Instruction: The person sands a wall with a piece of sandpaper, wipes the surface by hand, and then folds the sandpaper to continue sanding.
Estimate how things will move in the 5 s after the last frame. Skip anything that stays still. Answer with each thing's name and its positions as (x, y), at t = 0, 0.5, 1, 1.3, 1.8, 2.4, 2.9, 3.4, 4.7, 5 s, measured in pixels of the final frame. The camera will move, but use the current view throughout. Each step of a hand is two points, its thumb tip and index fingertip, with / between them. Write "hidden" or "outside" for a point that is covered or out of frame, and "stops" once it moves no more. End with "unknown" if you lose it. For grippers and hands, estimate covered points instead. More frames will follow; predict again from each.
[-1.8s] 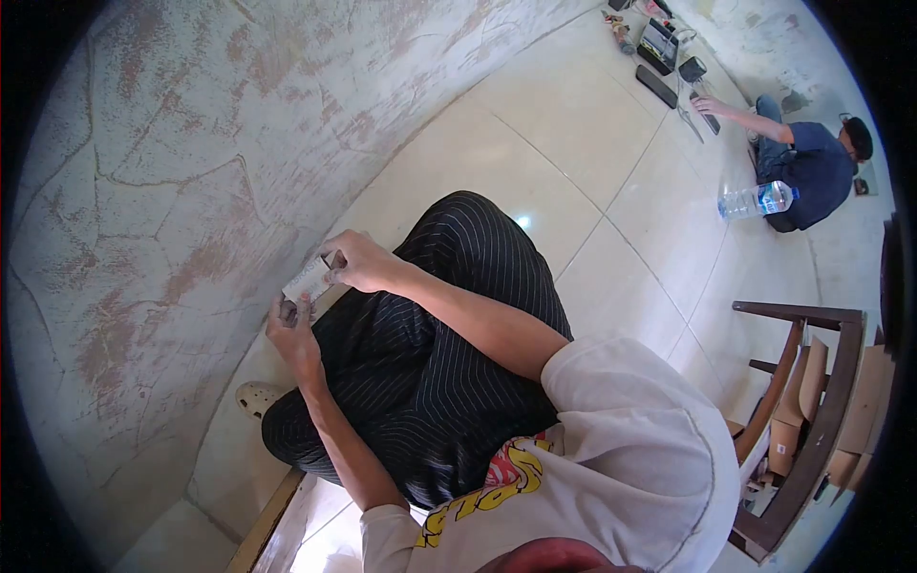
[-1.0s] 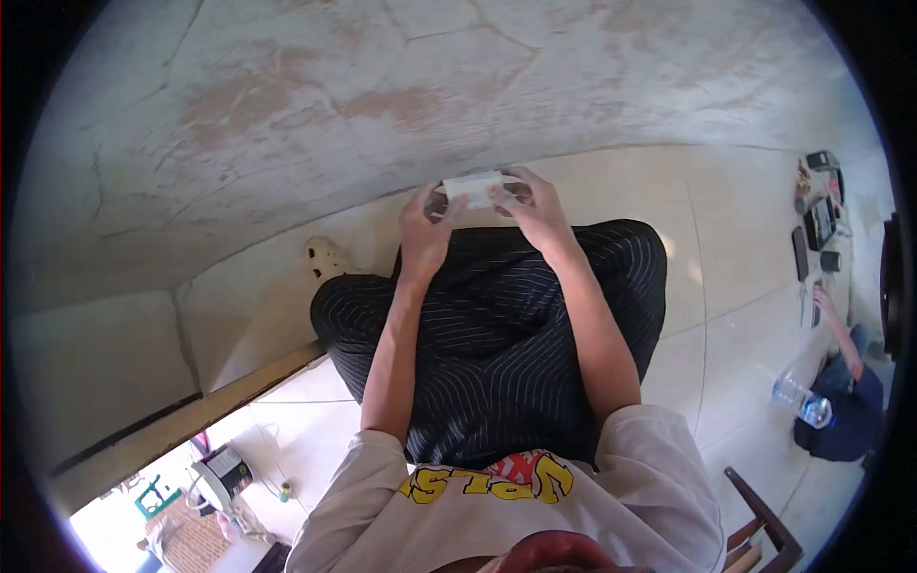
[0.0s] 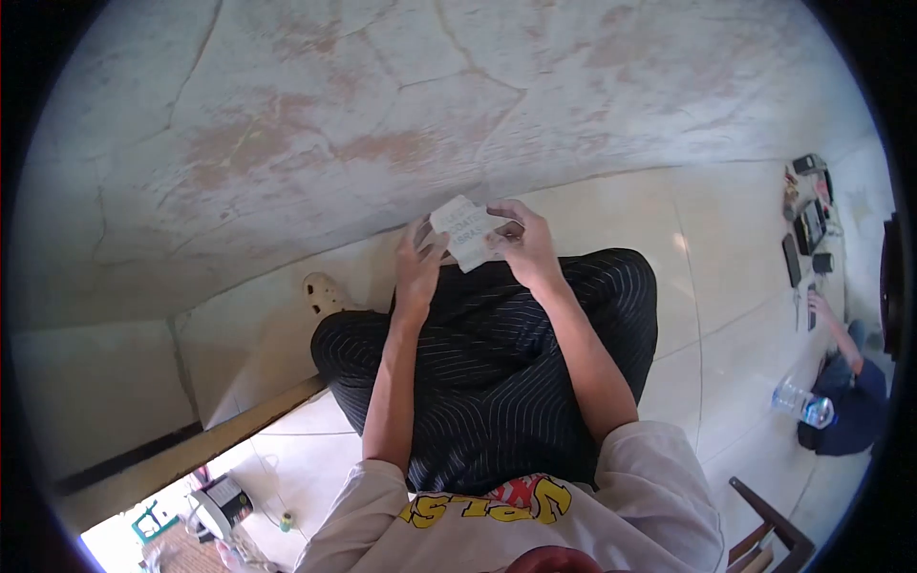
piece of whitish sandpaper: (468, 232) (457, 234) (455, 242) (452, 246) (453, 240) (435, 254) (426, 252) (429, 257) (435, 291) (424, 264)
left hand: (442, 227)/(430, 211) (443, 228)/(433, 212) (432, 226)/(439, 218) (427, 228)/(433, 224) (422, 231)/(432, 225) (421, 236)/(425, 230) (389, 228)/(415, 225) (394, 224)/(418, 229) (424, 237)/(438, 246) (391, 225)/(409, 241)
right hand: (491, 231)/(490, 205) (476, 239)/(473, 216) (477, 233)/(476, 225) (468, 243)/(469, 232) (474, 229)/(475, 224) (457, 246)/(455, 233) (447, 246)/(445, 247) (446, 245)/(443, 260) (447, 290)/(431, 273) (453, 273)/(442, 256)

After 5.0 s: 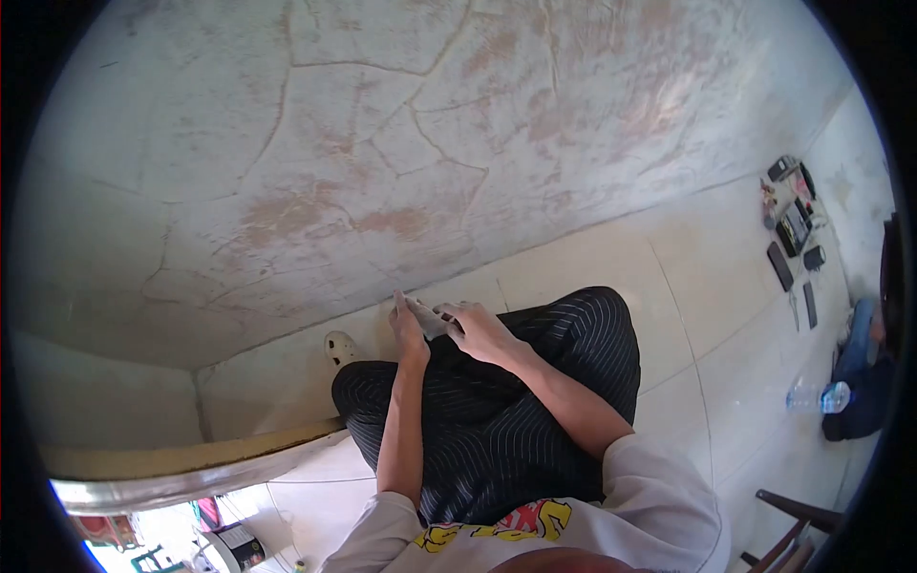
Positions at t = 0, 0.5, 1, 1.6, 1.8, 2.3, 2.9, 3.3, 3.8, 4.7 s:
piece of whitish sandpaper: (427, 318) (432, 321) (432, 321) (460, 304) (456, 306) (447, 313) (440, 311) (438, 310) (435, 311) (431, 302)
left hand: (399, 288)/(414, 301) (396, 284)/(410, 298) (400, 287)/(407, 301) (453, 297)/(449, 295) (453, 303)/(446, 299) (436, 320)/(434, 309) (436, 311)/(432, 307) (427, 307)/(426, 307) (426, 306)/(422, 303) (418, 297)/(418, 295)
right hand: (450, 322)/(440, 309) (439, 313)/(442, 317) (440, 316)/(446, 316) (465, 291)/(470, 299) (462, 288)/(467, 293) (456, 303)/(454, 302) (445, 313)/(441, 296) (446, 313)/(439, 299) (444, 310)/(442, 295) (437, 300)/(438, 291)

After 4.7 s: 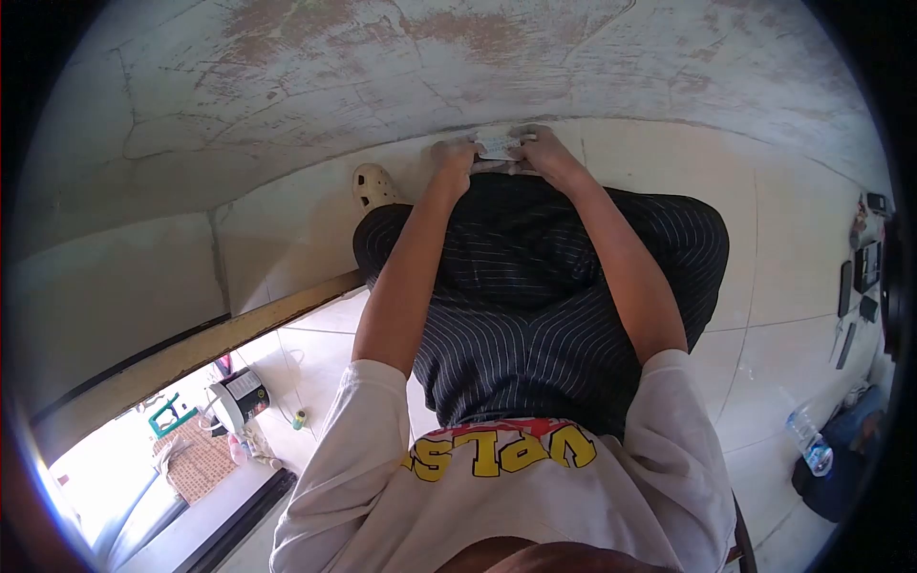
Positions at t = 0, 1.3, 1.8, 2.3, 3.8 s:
left hand: (480, 136)/(481, 134) (478, 146)/(476, 132) (482, 146)/(477, 135) (474, 133)/(472, 133) (470, 132)/(460, 126)

